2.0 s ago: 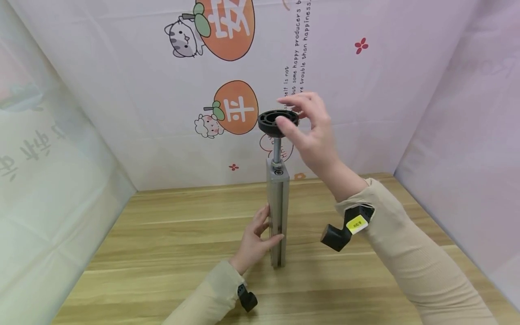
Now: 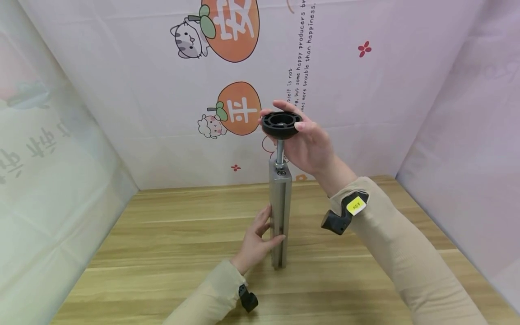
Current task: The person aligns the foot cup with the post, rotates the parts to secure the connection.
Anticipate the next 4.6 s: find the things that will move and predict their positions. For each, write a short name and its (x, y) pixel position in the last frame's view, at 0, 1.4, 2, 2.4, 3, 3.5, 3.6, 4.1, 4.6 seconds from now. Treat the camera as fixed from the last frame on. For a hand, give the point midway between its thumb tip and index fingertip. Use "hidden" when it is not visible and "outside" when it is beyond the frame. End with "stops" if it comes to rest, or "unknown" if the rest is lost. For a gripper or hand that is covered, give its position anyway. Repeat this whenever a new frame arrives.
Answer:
right hand: (288, 114) (277, 125) (285, 119) (286, 109) (283, 112) (283, 110) (283, 111) (282, 114) (273, 125)

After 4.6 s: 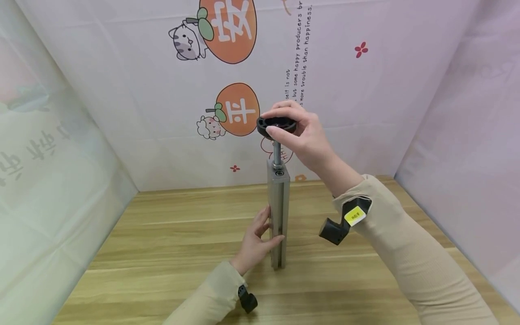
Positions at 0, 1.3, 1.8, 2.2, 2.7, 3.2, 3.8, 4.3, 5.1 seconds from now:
right hand: (271, 126) (273, 125) (283, 120) (288, 112) (283, 111) (284, 115) (282, 118) (279, 121) (275, 125)

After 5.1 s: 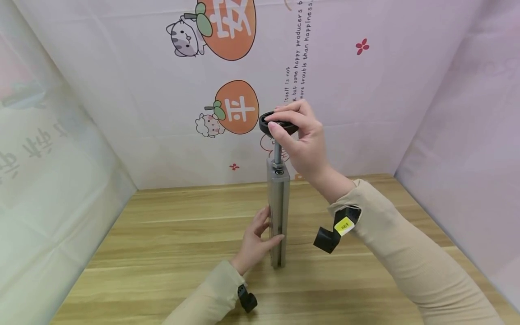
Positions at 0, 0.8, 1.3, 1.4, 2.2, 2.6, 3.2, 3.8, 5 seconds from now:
right hand: (275, 123) (265, 121) (277, 117) (283, 111) (280, 111) (281, 115) (277, 118) (272, 124) (287, 109)

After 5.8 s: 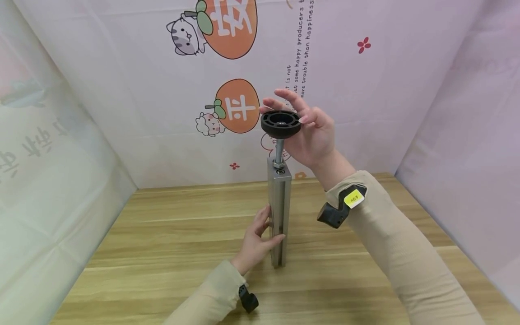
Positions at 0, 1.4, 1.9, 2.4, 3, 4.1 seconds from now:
right hand: (291, 106) (284, 124) (278, 126) (272, 126) (271, 128) (284, 108)

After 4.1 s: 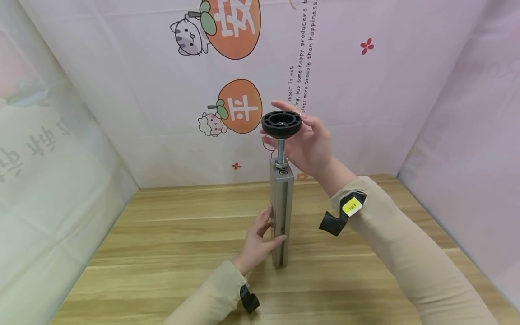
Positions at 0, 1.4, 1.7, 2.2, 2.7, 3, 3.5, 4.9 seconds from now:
right hand: (288, 108) (293, 117) (290, 120) (281, 125) (277, 116) (281, 113) (286, 115) (295, 110)

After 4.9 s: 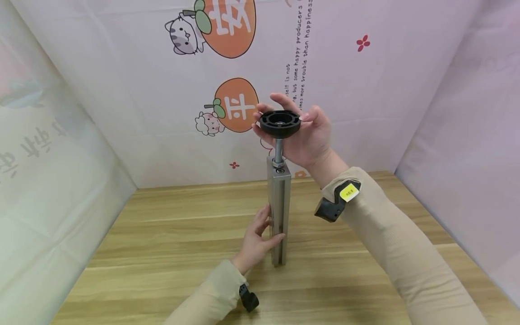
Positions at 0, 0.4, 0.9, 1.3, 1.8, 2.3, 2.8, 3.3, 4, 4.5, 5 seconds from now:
right hand: (290, 108) (290, 110) (285, 118) (277, 128) (270, 128) (267, 127) (268, 123) (274, 122) (283, 109) (285, 117) (285, 116)

